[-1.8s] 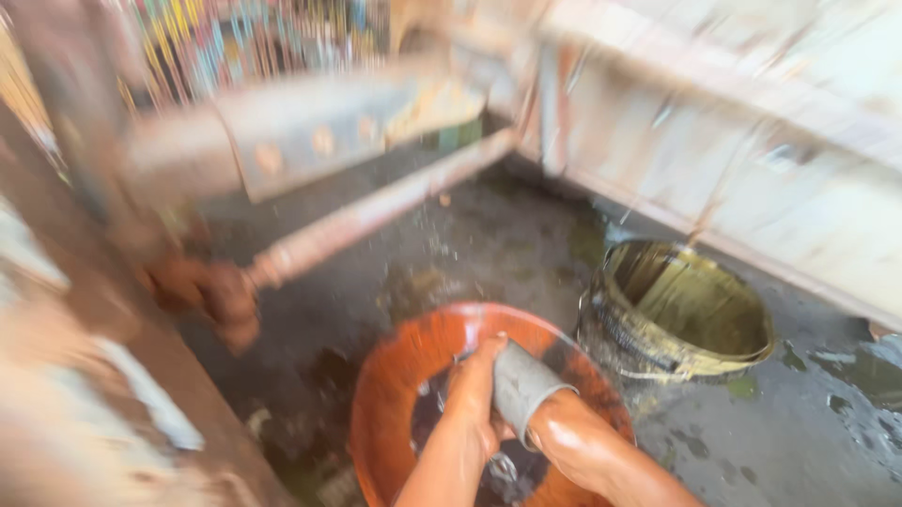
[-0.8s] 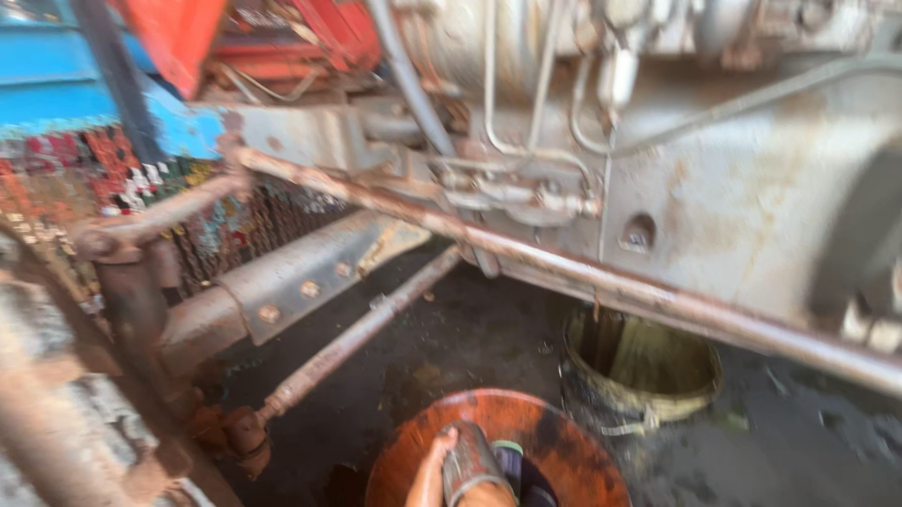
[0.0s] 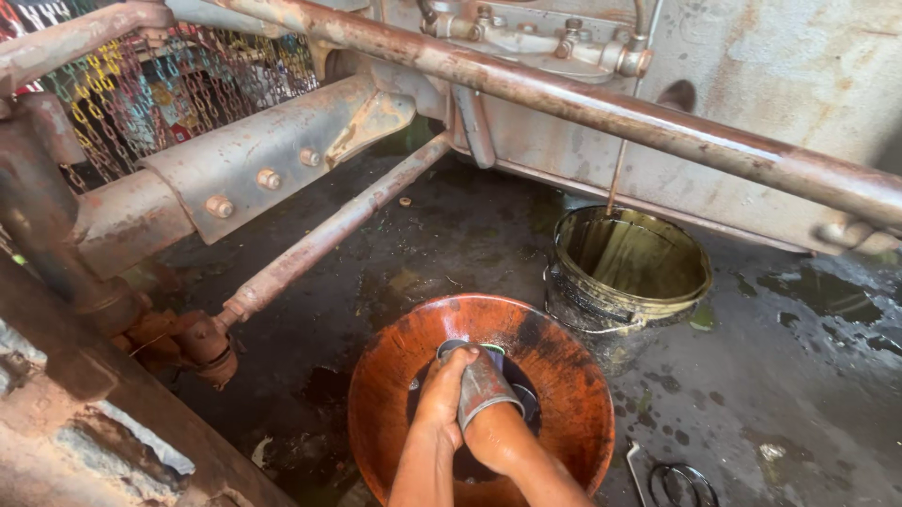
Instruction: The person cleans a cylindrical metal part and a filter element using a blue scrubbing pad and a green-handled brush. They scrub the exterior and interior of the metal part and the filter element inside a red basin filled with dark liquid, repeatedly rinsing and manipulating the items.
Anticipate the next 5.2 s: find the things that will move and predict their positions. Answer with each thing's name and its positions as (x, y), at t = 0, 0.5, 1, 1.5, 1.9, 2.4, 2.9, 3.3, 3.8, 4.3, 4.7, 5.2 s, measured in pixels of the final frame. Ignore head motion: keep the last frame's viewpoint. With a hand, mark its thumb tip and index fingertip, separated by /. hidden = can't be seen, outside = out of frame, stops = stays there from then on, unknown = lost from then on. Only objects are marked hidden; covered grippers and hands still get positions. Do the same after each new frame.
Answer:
grey cylindrical metal cup: (482, 387) (481, 380) (480, 375) (475, 371) (473, 371) (459, 338) (465, 341) (455, 339) (428, 356) (444, 331) (452, 326) (460, 321)
blue scrubbing pad: hidden hidden hidden hidden hidden hidden hidden hidden (508, 342) (511, 370) (514, 354) hidden
left hand: (470, 352)/(471, 350) (470, 344)/(474, 344) (466, 341)/(470, 345) (460, 340)/(469, 340) (459, 336)/(462, 338) (432, 313)/(460, 309) (449, 310)/(462, 314) (425, 310)/(450, 317) (385, 328)/(426, 325) (444, 299)/(409, 290) (467, 300)/(416, 280) (478, 298)/(425, 277)
right hand: (463, 400)/(449, 369) (463, 392)/(447, 357) (479, 403)/(451, 368) (464, 393)/(438, 362) (457, 390)/(435, 351) (449, 356)/(435, 331) (455, 371)/(441, 350) (454, 371)/(439, 353) (521, 320)/(503, 329) (505, 384)/(505, 366) (509, 363)/(505, 350) (521, 394)/(516, 397)

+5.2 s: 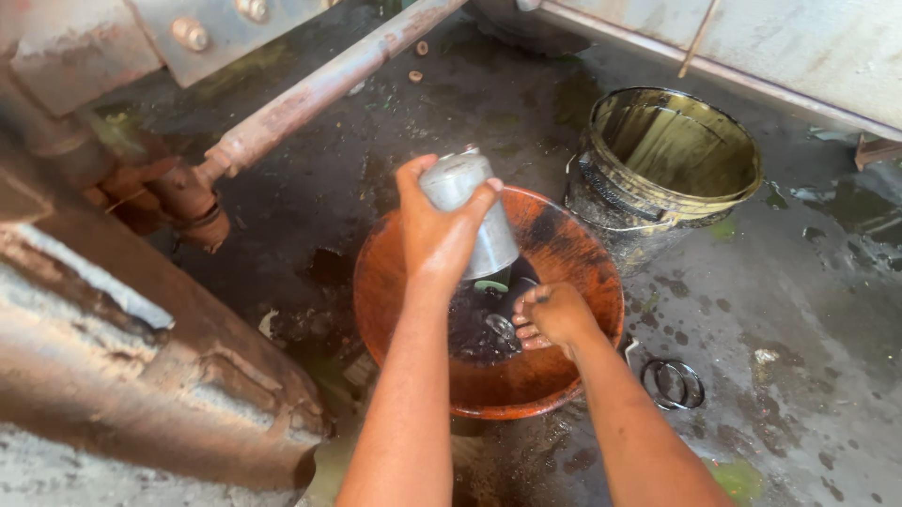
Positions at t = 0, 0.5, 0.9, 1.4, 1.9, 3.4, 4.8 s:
grey cylindrical metal cup: (471, 214) (484, 226) (458, 239) (457, 236) (474, 230) (450, 254) (464, 273)
blue scrubbing pad: hidden hidden hidden (546, 288) (552, 306) (552, 320) (552, 320)
left hand: (495, 186)/(432, 161) (504, 191)/(444, 173) (482, 208)/(419, 188) (481, 208)/(411, 193) (505, 213)/(441, 191) (411, 219)/(421, 222) (422, 242)/(463, 243)
right hand: (525, 303)/(520, 307) (524, 307)/(551, 308) (542, 195)/(557, 202) (534, 284)/(524, 276) (530, 301)/(551, 304) (559, 439)/(558, 428) (550, 386)/(536, 367)

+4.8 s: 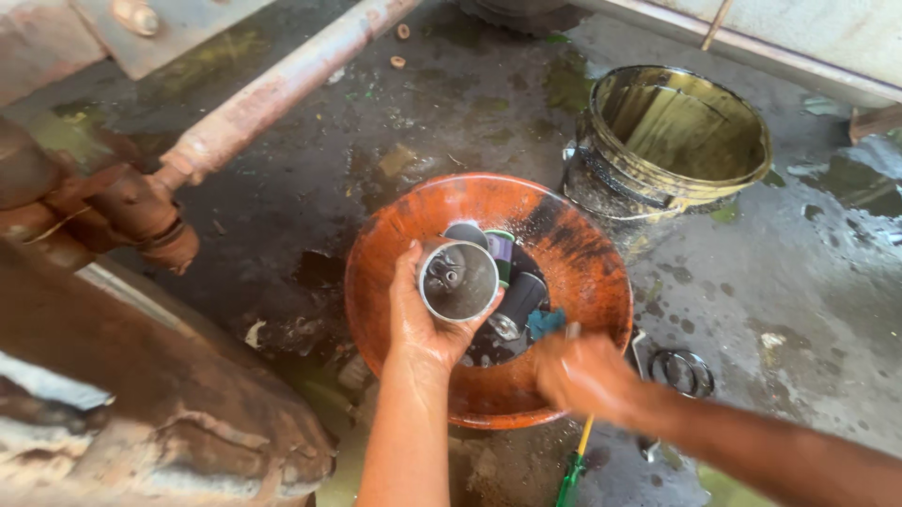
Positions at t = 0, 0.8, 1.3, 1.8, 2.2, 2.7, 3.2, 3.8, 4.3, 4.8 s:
grey cylindrical metal cup: (457, 277) (465, 289) (469, 285) (484, 272) (513, 278) (486, 269) (464, 267) (508, 259) (510, 245) (446, 259)
blue scrubbing pad: (545, 324) (559, 339) (531, 332) stops
green-handled tool with yellow shaft: (576, 462) (576, 462) (574, 454) (599, 379) (554, 282) (594, 244) (581, 281) (543, 318) (546, 300) (612, 305)
left hand: (410, 245)/(454, 244) (413, 257)/(455, 246) (422, 263)/(464, 249) (432, 242)/(478, 238) (462, 238)/(529, 232) (433, 251)/(481, 234) (403, 255)/(435, 231) (465, 240)/(475, 227) (444, 224)/(475, 207) (388, 256)/(431, 230)
right hand: (550, 390)/(534, 369) (604, 337)/(572, 324) (581, 478)/(566, 464) (618, 418)/(608, 364) (558, 250)/(555, 254) (584, 245)/(585, 230) (557, 294)/(575, 246) (554, 311)/(566, 326) (564, 299)/(549, 289) (657, 305)/(622, 285)

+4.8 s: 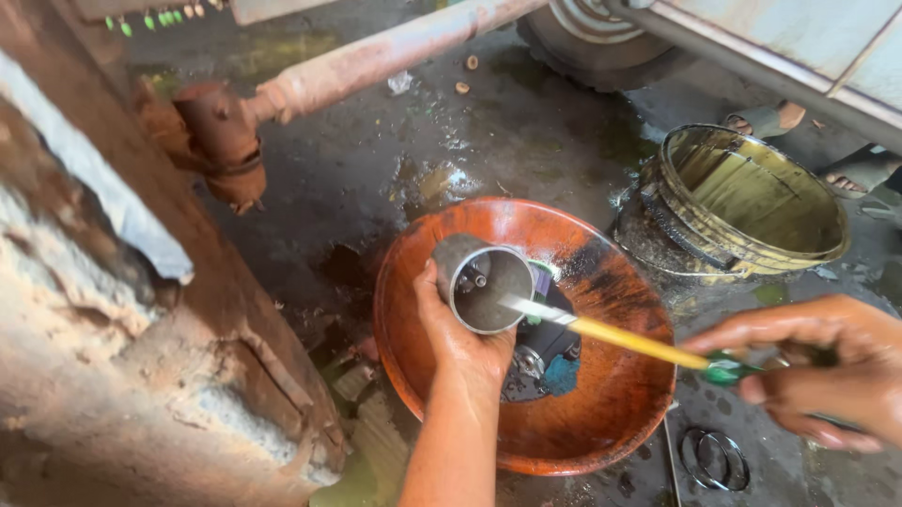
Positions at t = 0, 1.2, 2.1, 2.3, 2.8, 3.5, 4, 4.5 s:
grey cylindrical metal cup: (482, 282) (508, 293) (530, 286) (529, 289) (528, 296) (522, 279) stops
green-handled tool with yellow shaft: (684, 359) (588, 350) (605, 366) (605, 363) (614, 362) (618, 354) (619, 357) (628, 354)
left hand: (423, 265)/(470, 250) (448, 267)/(490, 256) (465, 256)/(511, 249) (469, 251)/(517, 250) (469, 267)/(521, 261) (458, 252)/(518, 236) stops
right hand: (720, 373)/(678, 344) (569, 379)/(554, 337) (577, 375)/(577, 340) (592, 385)/(576, 354) (597, 383)/(580, 351) (586, 366)/(583, 326) stops

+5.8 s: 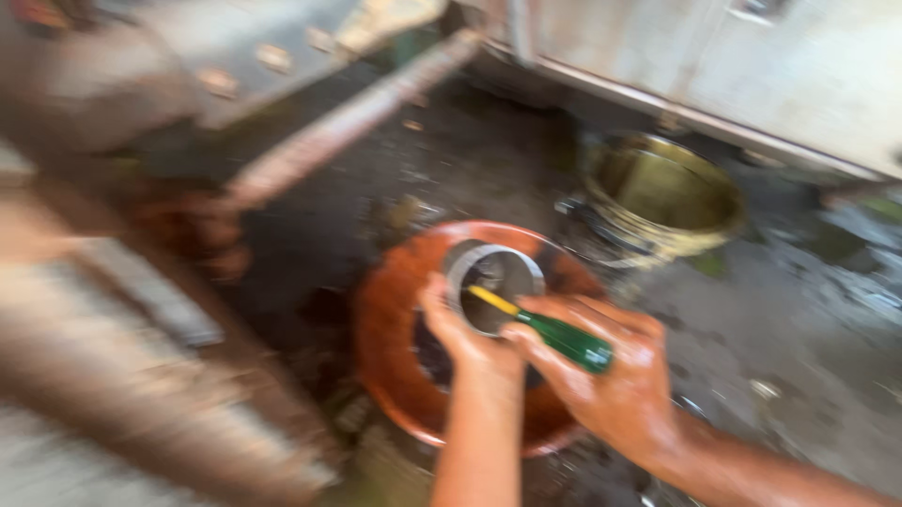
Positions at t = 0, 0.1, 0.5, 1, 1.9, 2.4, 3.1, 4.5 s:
grey cylindrical metal cup: (493, 286) (479, 276) (511, 259) (501, 267) (465, 311) (452, 289) (463, 295) (530, 236)
green-handled tool with yellow shaft: (543, 328) (542, 310) (561, 307) (553, 303) (544, 288) (549, 324) (559, 309) (588, 256)
left hand: (427, 276)/(467, 254) (429, 278)/(468, 258) (451, 268)/(495, 255) (437, 254)/(466, 254) (409, 294)/(449, 273) (392, 262)/(441, 245) (399, 262)/(449, 233) (451, 176)/(486, 173)
right hand: (517, 333)/(524, 303) (523, 329)/(535, 298) (543, 328)/(526, 299) (544, 317)/(529, 285) (527, 302)/(512, 281) (526, 330)/(518, 299) (538, 314)/(529, 297) (571, 254)/(563, 243)

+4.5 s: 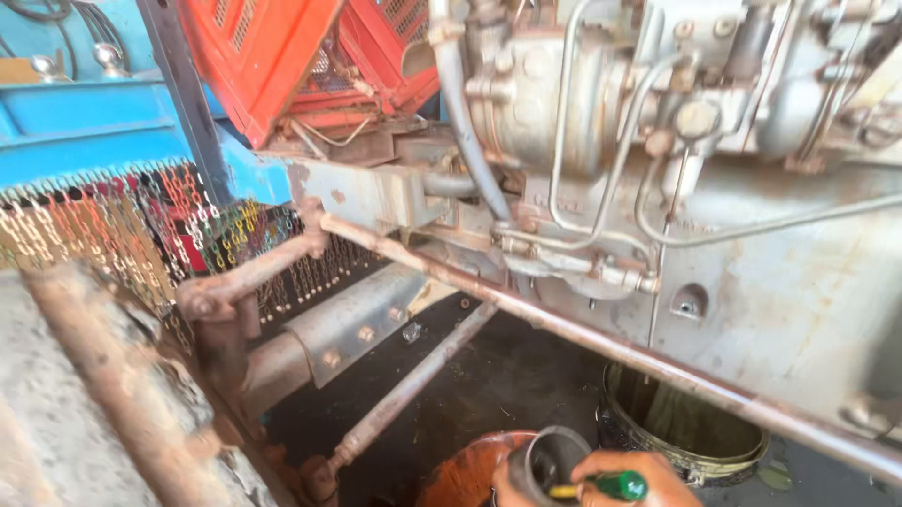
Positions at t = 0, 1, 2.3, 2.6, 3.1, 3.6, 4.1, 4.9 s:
grey cylindrical metal cup: (547, 466) (537, 475) (564, 486) (548, 482) (512, 471) (530, 477) (528, 464) (502, 468)
green-handled tool with yellow shaft: (600, 487) outside (649, 502) (623, 487) (596, 495) (611, 485) (619, 476) outside
left hand: (477, 417)/(506, 407) (482, 449)/(525, 439) (511, 443)/(539, 443) (506, 446)/(537, 441) (474, 450)/(504, 437) (498, 443)/(518, 437) (482, 432)/(494, 429) (456, 443)/(461, 450)
right hand: (583, 486)/(577, 472) (587, 499)/(585, 480) (614, 478)/(608, 488) (592, 469)/(588, 477) (576, 479)/(579, 475) (586, 465)/(586, 485) (609, 463)/(599, 467) outside

